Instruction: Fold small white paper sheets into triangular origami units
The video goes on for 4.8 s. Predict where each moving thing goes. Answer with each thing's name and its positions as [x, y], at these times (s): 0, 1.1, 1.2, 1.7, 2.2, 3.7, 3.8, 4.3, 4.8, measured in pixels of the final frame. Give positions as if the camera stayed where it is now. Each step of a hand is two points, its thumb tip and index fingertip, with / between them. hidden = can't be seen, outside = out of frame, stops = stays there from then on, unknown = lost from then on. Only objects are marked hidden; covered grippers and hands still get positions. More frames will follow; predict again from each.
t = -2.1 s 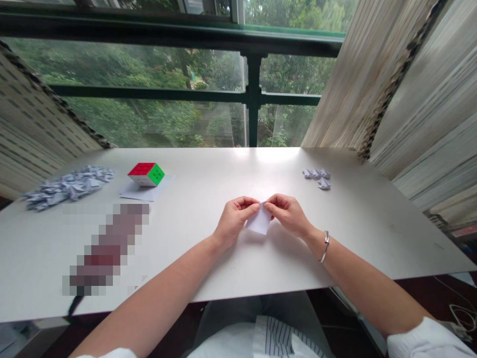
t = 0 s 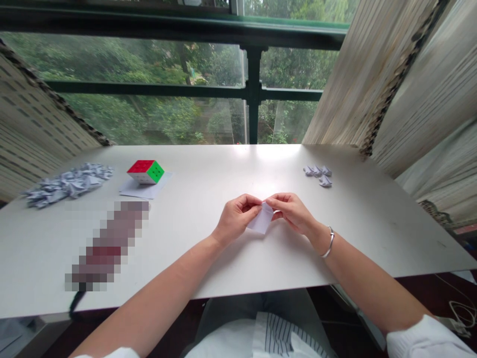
small white paper sheet: [261, 219] [262, 219] [261, 222] [260, 224] [259, 224] [260, 203] stops
left hand: [264, 208]/[262, 206] [264, 204]/[261, 206] [265, 205]/[263, 206] [262, 203]/[257, 207] [263, 204]/[255, 207] [259, 201]/[256, 192] [259, 202]/[256, 193] [259, 202]/[257, 196] [257, 200]/[255, 196]
right hand: [266, 201]/[266, 207] [262, 203]/[266, 209] [261, 205]/[266, 211] [258, 207]/[267, 216] [258, 207]/[275, 217] [263, 204]/[266, 198] [264, 202]/[267, 198] [267, 197]/[266, 198] [266, 198]/[264, 200]

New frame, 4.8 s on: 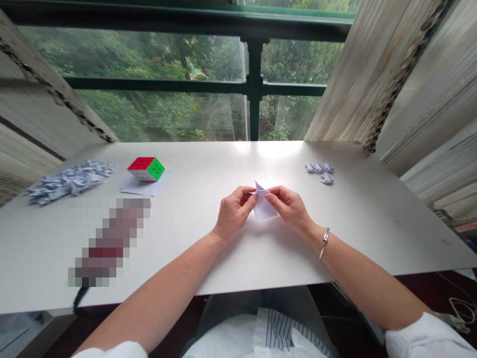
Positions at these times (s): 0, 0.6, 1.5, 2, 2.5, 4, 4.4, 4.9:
small white paper sheet: [263, 203] [262, 202] [257, 210] [258, 213] [261, 207] [262, 207] [261, 214] [264, 218]
left hand: [258, 197]/[257, 194] [258, 195]/[256, 195] [260, 196]/[259, 199] [264, 199]/[262, 202] [266, 204]/[261, 203] [261, 202]/[258, 200] [261, 202]/[259, 205] [264, 205]/[262, 209]
right hand: [267, 196]/[265, 197] [268, 197]/[269, 196] [265, 202]/[264, 201] [264, 203]/[267, 207] [267, 198]/[269, 203] [269, 196]/[266, 201] stops

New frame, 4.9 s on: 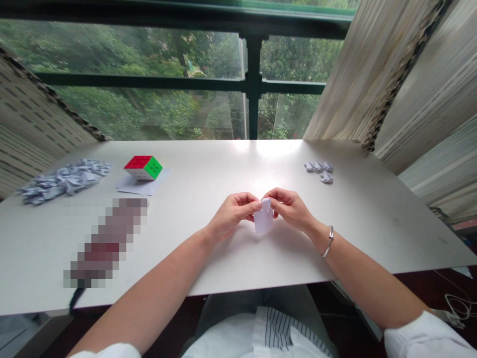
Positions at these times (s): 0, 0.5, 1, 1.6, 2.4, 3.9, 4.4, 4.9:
small white paper sheet: [263, 217] [262, 206] [260, 211] [260, 212] [261, 206] [263, 210] [261, 209] [260, 205]
left hand: [263, 204]/[260, 208] [258, 196]/[254, 202] [259, 197]/[256, 202] [257, 195]/[258, 200] [257, 194]/[257, 198] [258, 198]/[257, 194] [259, 202]/[257, 194] [259, 198]/[258, 191]
right hand: [265, 201]/[263, 203] [270, 196]/[272, 196] [264, 202]/[266, 204] [263, 205]/[260, 201] [263, 202]/[261, 196] [269, 202]/[259, 197] [264, 203]/[265, 189] [267, 198]/[264, 194]

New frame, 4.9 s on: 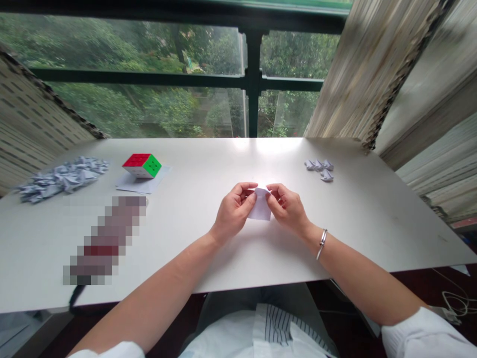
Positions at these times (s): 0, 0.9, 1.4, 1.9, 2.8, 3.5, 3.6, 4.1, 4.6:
small white paper sheet: [260, 204] [265, 203] [264, 203] [264, 204] [261, 209] [258, 214] stops
left hand: [258, 196]/[258, 190] [261, 201]/[261, 194] [258, 201]/[257, 198] [262, 205]/[262, 197] [259, 205]/[259, 201] [259, 204]/[258, 203] [259, 204]/[259, 203] [264, 202]/[256, 202] [261, 200]/[261, 197]
right hand: [267, 197]/[264, 193] [265, 196]/[265, 197] [263, 200]/[261, 197] [265, 201]/[264, 201] stops

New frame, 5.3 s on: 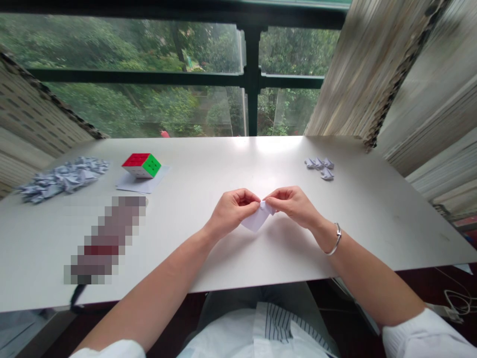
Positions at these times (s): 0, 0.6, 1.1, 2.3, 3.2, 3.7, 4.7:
small white paper sheet: [257, 217] [260, 210] [260, 210] [269, 210] [269, 207] [264, 211] [261, 215]
left hand: [263, 204]/[259, 206] [261, 198]/[260, 195] [256, 198]/[258, 190] [257, 206]/[257, 207] [265, 204]/[262, 197] [262, 200]/[266, 198] [262, 196]/[259, 201]
right hand: [265, 202]/[265, 206] [267, 196]/[262, 193] [266, 199]/[261, 197] [265, 199]/[259, 198] [269, 192]/[267, 198] [267, 197]/[265, 198] [260, 201]/[263, 204]

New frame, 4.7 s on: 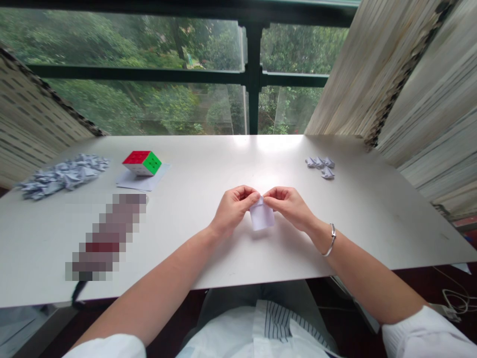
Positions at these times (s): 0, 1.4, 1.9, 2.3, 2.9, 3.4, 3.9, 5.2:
small white paper sheet: [262, 214] [261, 202] [257, 204] [258, 206] [260, 208] [258, 200] [261, 206] [268, 204]
left hand: [262, 195]/[259, 199] [260, 198]/[262, 192] [256, 200]/[259, 195] [256, 203]/[255, 201] [258, 202]/[258, 200] [266, 207]/[261, 203] [261, 199]/[259, 201] [262, 196]/[254, 196]
right hand: [261, 199]/[264, 202] [268, 192]/[266, 194] [264, 198]/[262, 200] [265, 200]/[263, 201] [266, 199]/[264, 199] [268, 195]/[268, 197] [267, 196]/[265, 197] [268, 190]/[266, 190]

